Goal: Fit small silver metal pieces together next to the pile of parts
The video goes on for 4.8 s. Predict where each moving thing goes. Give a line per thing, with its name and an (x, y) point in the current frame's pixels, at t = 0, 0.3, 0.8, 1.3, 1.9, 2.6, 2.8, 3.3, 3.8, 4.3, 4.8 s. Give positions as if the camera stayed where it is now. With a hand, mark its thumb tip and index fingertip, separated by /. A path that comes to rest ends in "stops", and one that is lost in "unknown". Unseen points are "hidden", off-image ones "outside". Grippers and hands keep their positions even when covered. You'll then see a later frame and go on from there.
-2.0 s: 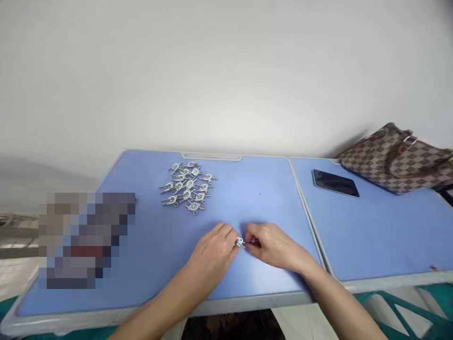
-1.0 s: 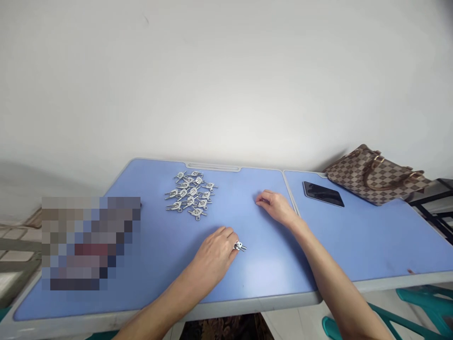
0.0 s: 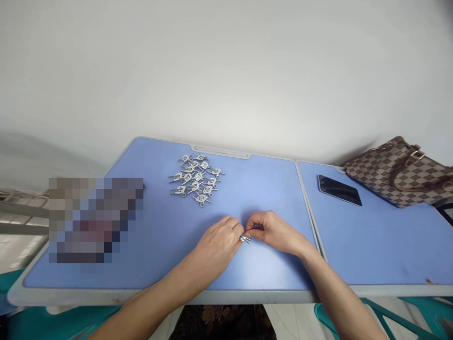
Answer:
tiny metal screw: (267, 191) (267, 191) (267, 191) (267, 191) (250, 220) (251, 225) (254, 225) (255, 224) (257, 222) (252, 228) (246, 235)
right hand: (248, 233)/(250, 237) (249, 234)/(245, 240) (251, 234)/(246, 238) (267, 212)/(264, 215) (253, 221)/(253, 222) (256, 224)/(257, 224) (260, 225)/(259, 225) (260, 223)/(257, 226) (265, 221)/(262, 224) (262, 223)/(257, 228) (252, 235)/(248, 239)

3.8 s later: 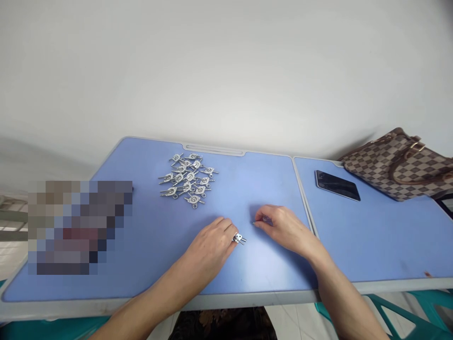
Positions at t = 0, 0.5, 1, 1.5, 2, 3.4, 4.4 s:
small thin screwdriver: hidden hidden hidden (251, 230) (249, 226) (264, 225) (253, 228)
tiny metal screw: (252, 223) (246, 229) (241, 236) hidden hidden hidden hidden
right hand: (260, 222)/(257, 225) (257, 223)/(252, 229) (247, 237)/(243, 241) (245, 233)/(245, 242) (244, 233)/(244, 240) (258, 219)/(250, 226) (251, 229)/(244, 234)

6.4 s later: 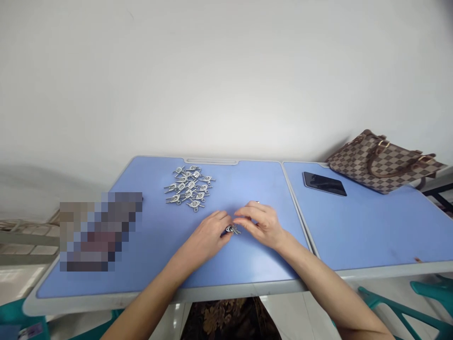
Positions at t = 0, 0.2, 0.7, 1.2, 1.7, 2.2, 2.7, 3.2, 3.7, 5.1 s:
small thin screwdriver: hidden hidden (248, 211) (247, 212) (246, 213) (245, 214) (241, 217) (238, 221) (234, 223) (233, 223)
right hand: (238, 221)/(234, 217) (242, 215)/(232, 204) (245, 205)/(240, 200) (239, 214)/(242, 214) (239, 215)/(231, 199) (243, 210)/(240, 211) (238, 211)/(241, 214) (243, 215)/(237, 212) (237, 216)/(239, 218) (234, 220)/(236, 222)

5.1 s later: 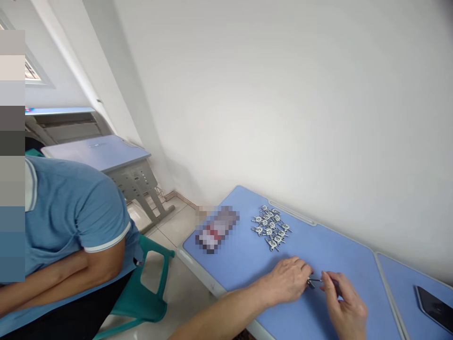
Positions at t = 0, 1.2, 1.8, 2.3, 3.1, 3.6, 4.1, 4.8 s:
small thin screwdriver: (320, 280) (335, 278) (322, 272) (327, 279) hidden hidden hidden hidden
left hand: (309, 283)/(308, 276) (306, 281)/(310, 281) (304, 277)/(309, 278) (310, 283)/(313, 277) (333, 279)/(334, 272) (333, 279)/(331, 272) (340, 290)/(332, 272) (342, 293)/(331, 272)
right hand: (324, 279)/(323, 282) (351, 267)/(343, 275) (330, 256)/(326, 267) (324, 250)/(324, 264) (331, 252)/(337, 258) (326, 256)/(329, 257) stops

